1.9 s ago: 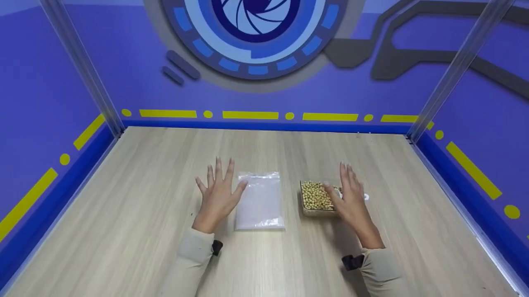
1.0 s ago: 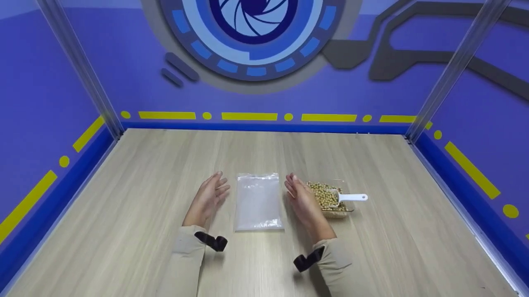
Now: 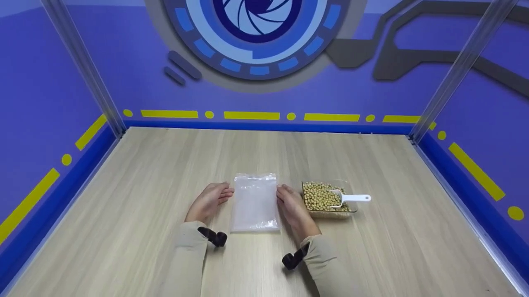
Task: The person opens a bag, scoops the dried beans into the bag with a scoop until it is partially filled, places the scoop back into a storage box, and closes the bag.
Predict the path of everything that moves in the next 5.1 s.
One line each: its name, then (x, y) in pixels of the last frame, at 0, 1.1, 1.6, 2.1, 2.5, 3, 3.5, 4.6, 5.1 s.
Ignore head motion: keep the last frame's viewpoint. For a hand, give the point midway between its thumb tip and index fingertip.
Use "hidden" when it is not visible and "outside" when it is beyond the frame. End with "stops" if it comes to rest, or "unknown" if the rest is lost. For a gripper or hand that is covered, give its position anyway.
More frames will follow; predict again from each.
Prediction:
left hand: (232, 188) (238, 189) (242, 185) (246, 179) (251, 179) (258, 182) (260, 181) (273, 187) (276, 188)
right hand: (282, 190) (275, 196) (279, 197) (282, 193) (289, 178) (289, 181) (287, 186) (282, 189) (281, 190)

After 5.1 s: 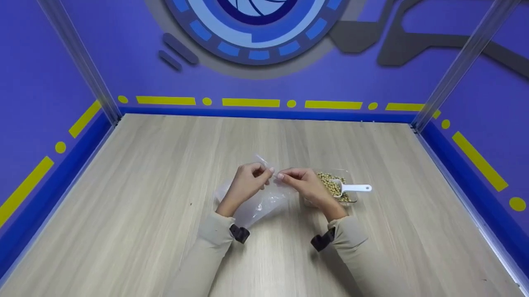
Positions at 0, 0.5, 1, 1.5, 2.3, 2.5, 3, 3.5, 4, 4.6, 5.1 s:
left hand: (275, 177) (277, 181) (276, 184) (277, 184) (277, 187) (276, 187) (275, 187) (274, 189) (273, 190) (272, 193) (272, 196)

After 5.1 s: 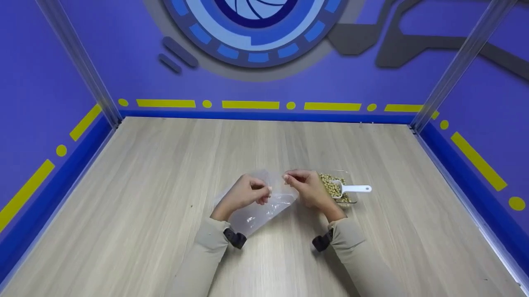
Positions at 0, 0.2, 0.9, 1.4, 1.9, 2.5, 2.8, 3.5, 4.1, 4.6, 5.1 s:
left hand: (272, 197) (271, 199) (272, 206) (271, 205) (271, 193) (271, 178) (275, 180) (279, 185) (276, 185) stops
right hand: (288, 181) (289, 180) (293, 175) (297, 175) (296, 175) (294, 179) (291, 179) (291, 179) (296, 177) (321, 177) (341, 189)

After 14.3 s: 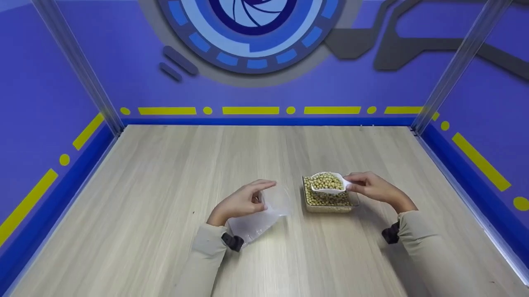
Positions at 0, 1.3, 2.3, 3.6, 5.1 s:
white plastic scoop: (333, 183) (305, 187) (301, 189) stops
right hand: (344, 188) (316, 190) stops

